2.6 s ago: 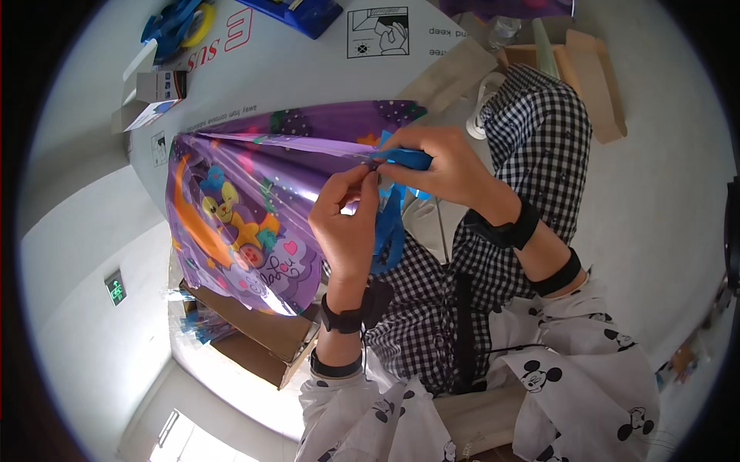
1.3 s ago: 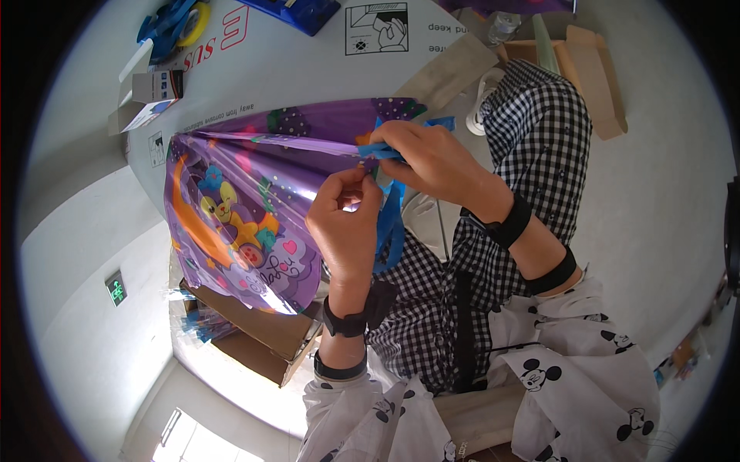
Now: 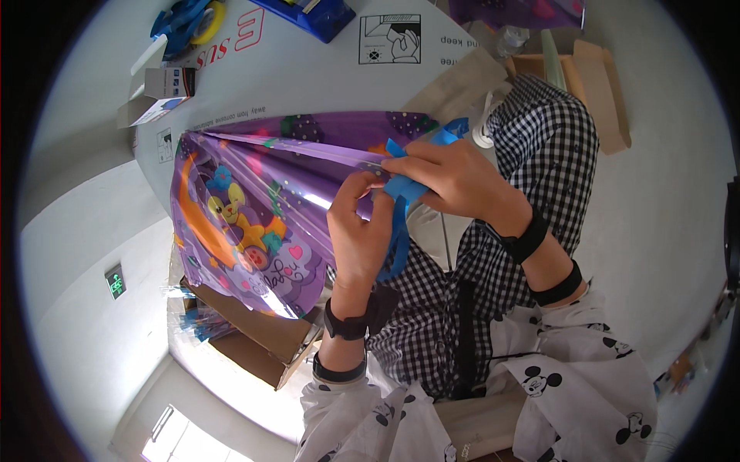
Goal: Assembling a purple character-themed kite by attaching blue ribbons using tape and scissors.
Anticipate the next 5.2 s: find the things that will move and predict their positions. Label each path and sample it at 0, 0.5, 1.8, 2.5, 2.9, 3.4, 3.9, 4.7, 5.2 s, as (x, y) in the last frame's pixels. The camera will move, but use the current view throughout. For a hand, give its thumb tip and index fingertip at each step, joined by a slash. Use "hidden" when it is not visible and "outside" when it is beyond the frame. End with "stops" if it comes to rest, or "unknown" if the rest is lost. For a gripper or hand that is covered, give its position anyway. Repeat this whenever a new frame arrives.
bunch of blue ribbons: (404, 199) (408, 195) (411, 155) (417, 157) (419, 158) (415, 166) stops
left hand: (380, 192)/(381, 180) (361, 172)/(374, 160) (388, 132)/(387, 115) (397, 146)/(401, 117) (396, 148)/(398, 118) (392, 147)/(395, 121) (395, 153)/(404, 120) stops
right hand: (416, 189)/(395, 164) (426, 189)/(406, 171) (418, 110)/(430, 128) (415, 119)/(432, 127) (418, 114)/(437, 127) (413, 110)/(437, 115) (414, 114)/(434, 117) stops

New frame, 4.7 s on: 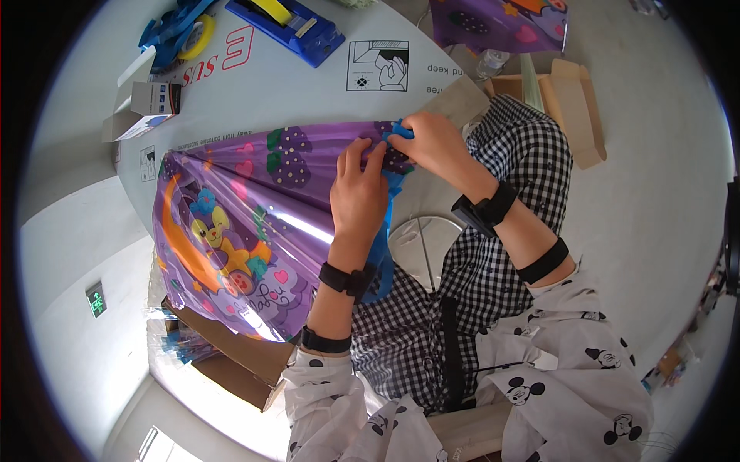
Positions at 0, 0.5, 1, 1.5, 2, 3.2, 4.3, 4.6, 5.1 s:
purple cartoon kite: (260, 219) (262, 220) (261, 219) (246, 212) (220, 204) (247, 205) (248, 207) (250, 207) (260, 206)
bunch of blue ribbons: (393, 188) (394, 190) (385, 213) (387, 221) (388, 220) (389, 224) stops
left hand: (373, 171)/(384, 144) (374, 174)/(385, 146) (338, 146)/(341, 125) (305, 85)/(304, 77) (290, 25)/(287, 39) (318, 70)/(315, 76) (375, 131)/(375, 103) stops

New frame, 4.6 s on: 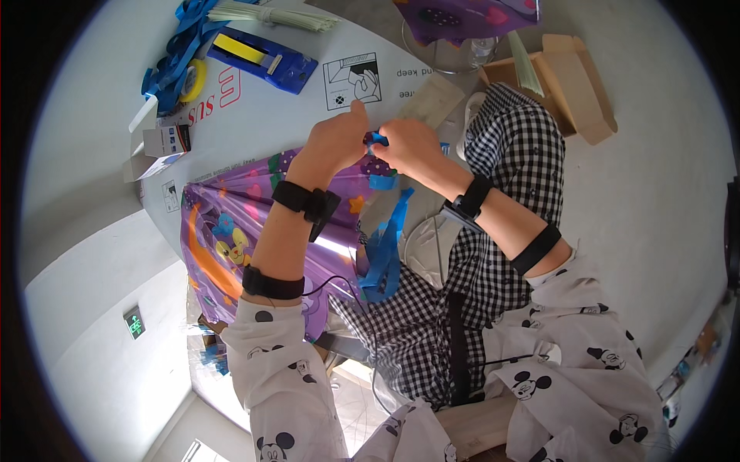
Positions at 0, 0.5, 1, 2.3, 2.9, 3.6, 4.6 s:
purple cartoon kite: (257, 229) (265, 227) (266, 228) (270, 233) (265, 239) (268, 244) (265, 248)
left hand: (358, 144)/(353, 118) (363, 142)/(356, 117) (363, 146)/(353, 117) (348, 147)/(326, 143) (324, 207)/(333, 199) (329, 249)/(339, 239) (351, 175)/(355, 179)
right hand: (377, 150)/(389, 148) (376, 150)/(390, 149) (372, 143)/(390, 146) (401, 144)/(413, 151) (402, 166)/(411, 173) (392, 151)/(388, 168) (384, 146)/(381, 165)

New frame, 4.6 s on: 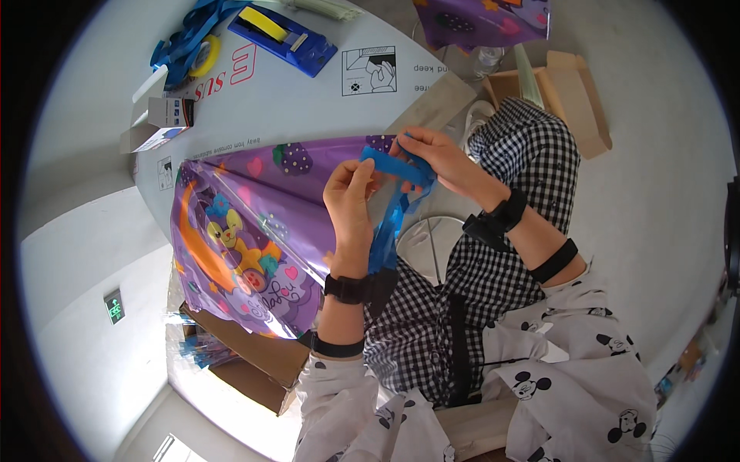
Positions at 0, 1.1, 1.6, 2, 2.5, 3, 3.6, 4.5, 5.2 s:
left hand: (367, 160)/(370, 164) (382, 161)/(383, 163) (391, 162)/(392, 159) (391, 161)/(393, 157) (380, 164)/(379, 163) (365, 166)/(359, 151) (373, 164)/(364, 149) (371, 183)/(371, 165) (381, 192)/(384, 156)
right hand: (403, 134)/(397, 154) (405, 147)/(398, 144) (403, 152)/(397, 149) (402, 148)/(392, 139) (396, 162)/(397, 164) (397, 168)/(400, 171) (410, 162)/(397, 155) (404, 158)/(402, 156) (407, 158)/(395, 152)

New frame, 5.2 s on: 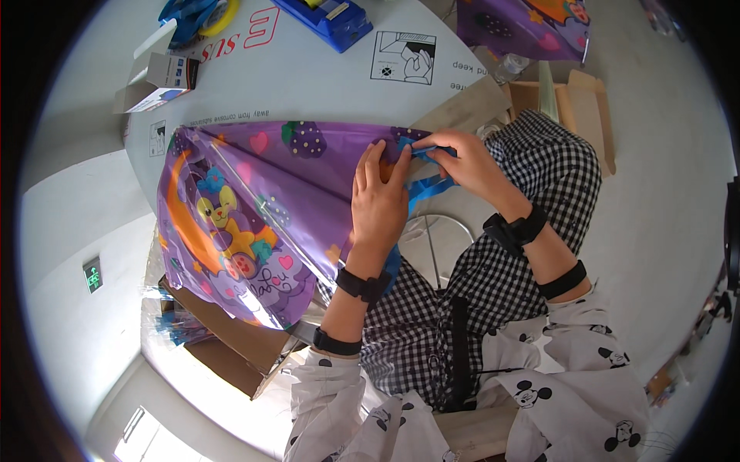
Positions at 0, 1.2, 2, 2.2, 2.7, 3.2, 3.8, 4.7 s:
purple cartoon kite: (266, 210) (263, 211) (267, 207) (268, 207) (259, 204) (239, 198) (250, 197) (258, 200)
bunch of blue ribbons: (419, 189) (415, 191) (401, 214) (403, 215) (396, 220) stops
right hand: (431, 155)/(418, 146) (427, 156)/(409, 145) (428, 166)/(408, 147) (430, 168)/(408, 147) (424, 164)/(408, 148) (424, 171)/(406, 150) (421, 169)/(406, 150) (413, 162)/(412, 154)

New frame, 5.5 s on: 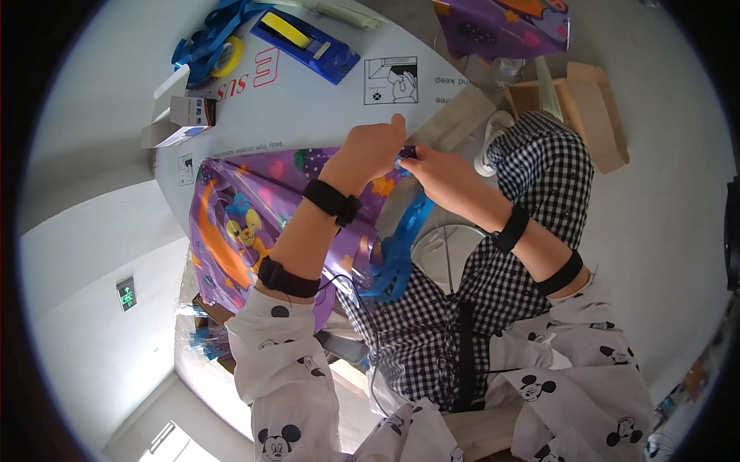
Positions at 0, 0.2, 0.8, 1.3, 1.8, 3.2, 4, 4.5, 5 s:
purple cartoon kite: (277, 217) (278, 216) (281, 220) (280, 222) (286, 225) (295, 223) (294, 228) stops
bunch of blue ribbons: (405, 231) (404, 231) (404, 233) (403, 236) (411, 229) (418, 219) (420, 213) (419, 221) (419, 222)
left hand: (387, 148)/(389, 135) (392, 147)/(391, 134) (401, 150)/(394, 134) (384, 154)/(366, 132) (390, 164)/(359, 152) (341, 270)/(349, 265) (397, 174)/(396, 165) (389, 178)/(382, 161) (395, 186)/(393, 164)
right hand: (425, 174)/(407, 160) (423, 174)/(405, 160) (421, 174)/(411, 163) (422, 171)/(413, 164) (427, 169)/(409, 160) (442, 161)/(435, 162) (428, 175)/(426, 180) (426, 184)/(424, 188) (429, 182)/(419, 182)

